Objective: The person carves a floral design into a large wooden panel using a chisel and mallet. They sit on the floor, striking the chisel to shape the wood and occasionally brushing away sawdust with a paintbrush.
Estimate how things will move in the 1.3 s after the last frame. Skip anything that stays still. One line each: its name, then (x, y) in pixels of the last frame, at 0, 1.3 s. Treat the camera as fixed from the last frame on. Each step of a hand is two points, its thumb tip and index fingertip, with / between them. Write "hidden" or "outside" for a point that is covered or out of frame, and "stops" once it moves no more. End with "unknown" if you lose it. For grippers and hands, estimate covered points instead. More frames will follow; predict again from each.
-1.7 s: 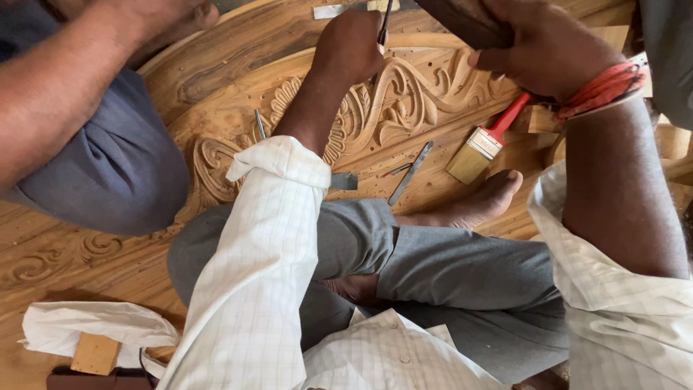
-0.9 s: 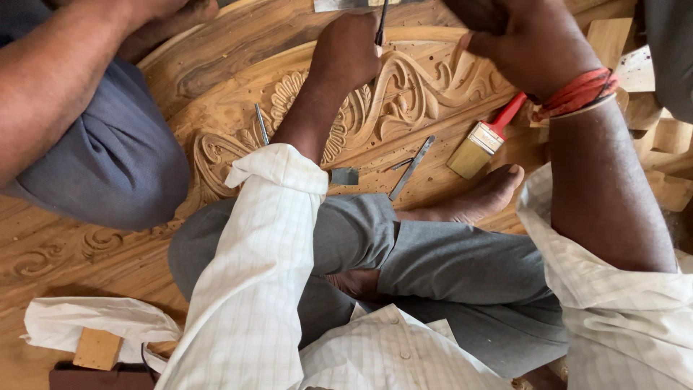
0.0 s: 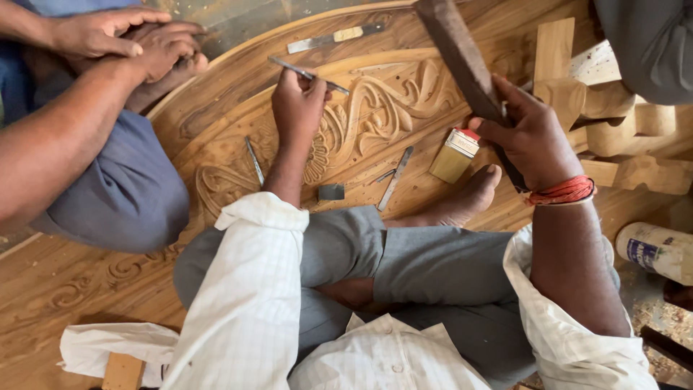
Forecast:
dark wooden mallet stick: (472, 81) (310, 65)
thin steel carving chisel: (310, 76) (329, 83)
left hand: (319, 76)/(313, 72) (207, 60)/(189, 59)
right hand: (471, 124)/(489, 76) (338, 45)/(313, 28)

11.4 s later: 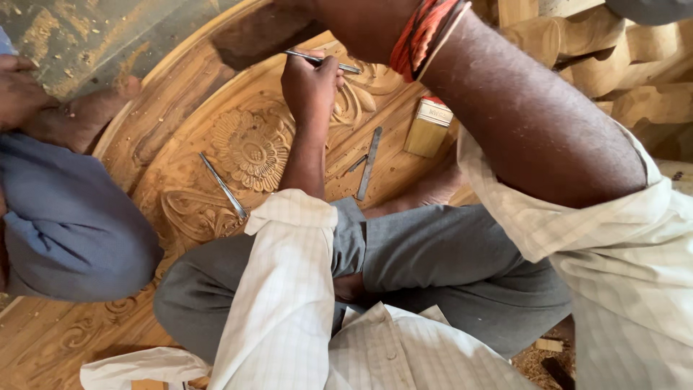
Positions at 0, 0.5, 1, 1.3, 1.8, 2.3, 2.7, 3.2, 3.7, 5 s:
dark wooden mallet stick: hidden (288, 63) (432, 47) (451, 68) (441, 94) (486, 73) (509, 47) (495, 64) (442, 82) (429, 76)
thin steel carving chisel: (323, 62) (314, 79) (290, 96) (260, 132) (274, 161) (397, 85) (384, 80) (375, 75) (378, 75) (373, 68)
left hand: (332, 63)/(324, 62) (335, 67)/(340, 82) (297, 89)/(281, 87) (278, 144)/(257, 129) (283, 168)/(279, 159) (401, 94)/(406, 83) (417, 84)/(407, 89) (404, 78)/(398, 85) (404, 72)/(401, 76) (398, 62)/(397, 66)

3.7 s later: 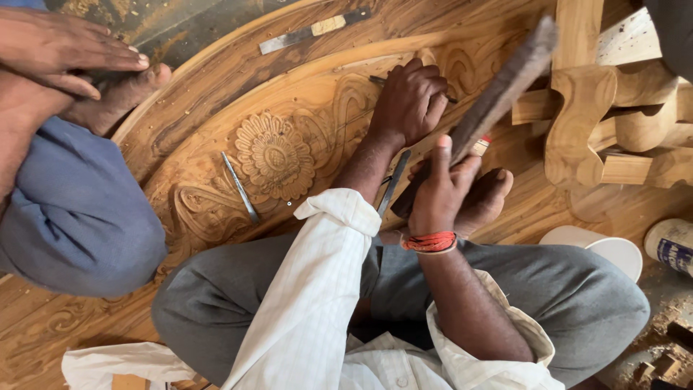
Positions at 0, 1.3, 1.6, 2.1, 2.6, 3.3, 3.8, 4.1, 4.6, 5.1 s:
dark wooden mallet stick: (482, 114) (469, 104) (466, 106) (481, 103) (459, 102) (500, 95) (487, 105) (483, 104) (468, 102) (476, 97)
thin steel carving chisel: (413, 90) (409, 83) (407, 81) (407, 75) (401, 67) (403, 85) (409, 80) (406, 82) (401, 79) (354, 114)
left hand: (442, 93)/(437, 95) (437, 81)/(434, 84) (438, 79)/(433, 77) (435, 70)/(431, 76) (429, 51)/(425, 62) (441, 87)/(434, 94) (438, 76)/(432, 86) (434, 77)/(430, 86) (434, 70)/(427, 79) (413, 35)/(411, 43)
right hand: (444, 140)/(445, 149) (441, 132)/(446, 137) (440, 128)/(444, 136) (449, 125)/(455, 125) (437, 122)/(439, 124) (480, 113)/(472, 118) (456, 124)/(456, 128) (447, 125)/(448, 134) (443, 121)/(442, 131) (453, 122)/(457, 129)

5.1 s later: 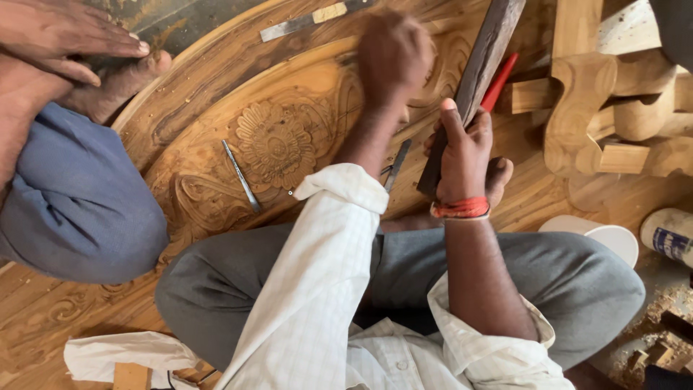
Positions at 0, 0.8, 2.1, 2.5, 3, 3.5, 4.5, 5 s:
thin steel carving chisel: (355, 96) (285, 137) (280, 153) stops
flat wide steel chisel: (397, 167) (397, 167) (389, 58) (390, 64) (394, 55) (402, 76) (390, 65) (457, 74)
left hand: (410, 23)/(408, 32) (287, 161)/(277, 160) (319, 160)/(317, 159) (319, 159)/(319, 158) (318, 159)/(318, 157) (317, 158)/(318, 156) (324, 159)/(323, 158) (309, 162)/(312, 155)
right hand: (450, 107)/(454, 114) (403, 177)/(425, 169) (354, 70)/(359, 68) (357, 75)/(365, 79) (358, 68)/(366, 72) (370, 85)/(377, 88) (366, 74)/(372, 74) (440, 79)/(437, 84)

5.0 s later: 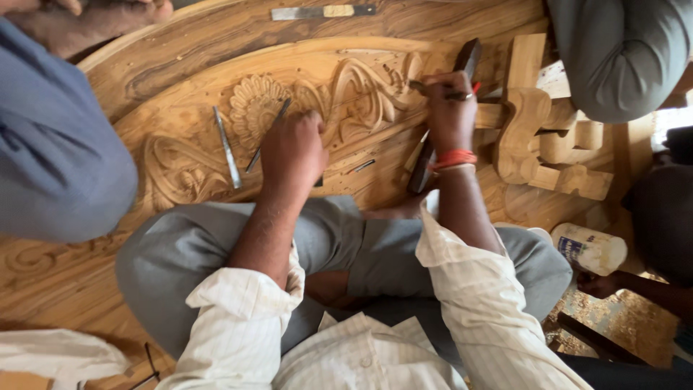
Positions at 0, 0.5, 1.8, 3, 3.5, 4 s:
flat wide steel chisel: (439, 91) (398, 141) (392, 160) stops
small dark gray sandpaper piece: (318, 181) hidden (365, 52) (362, 51) (383, 56) hidden
left hand: (319, 137)/(321, 132) (307, 163)/(307, 165) (369, 123)/(362, 114) (374, 129)/(367, 121) (368, 123)/(359, 114) (365, 129)/(354, 117)
right hand: (434, 88)/(431, 91) (400, 145)/(410, 143) (375, 58)/(381, 53) (368, 55)/(371, 50) (395, 45)/(396, 44) (340, 52)/(344, 50)

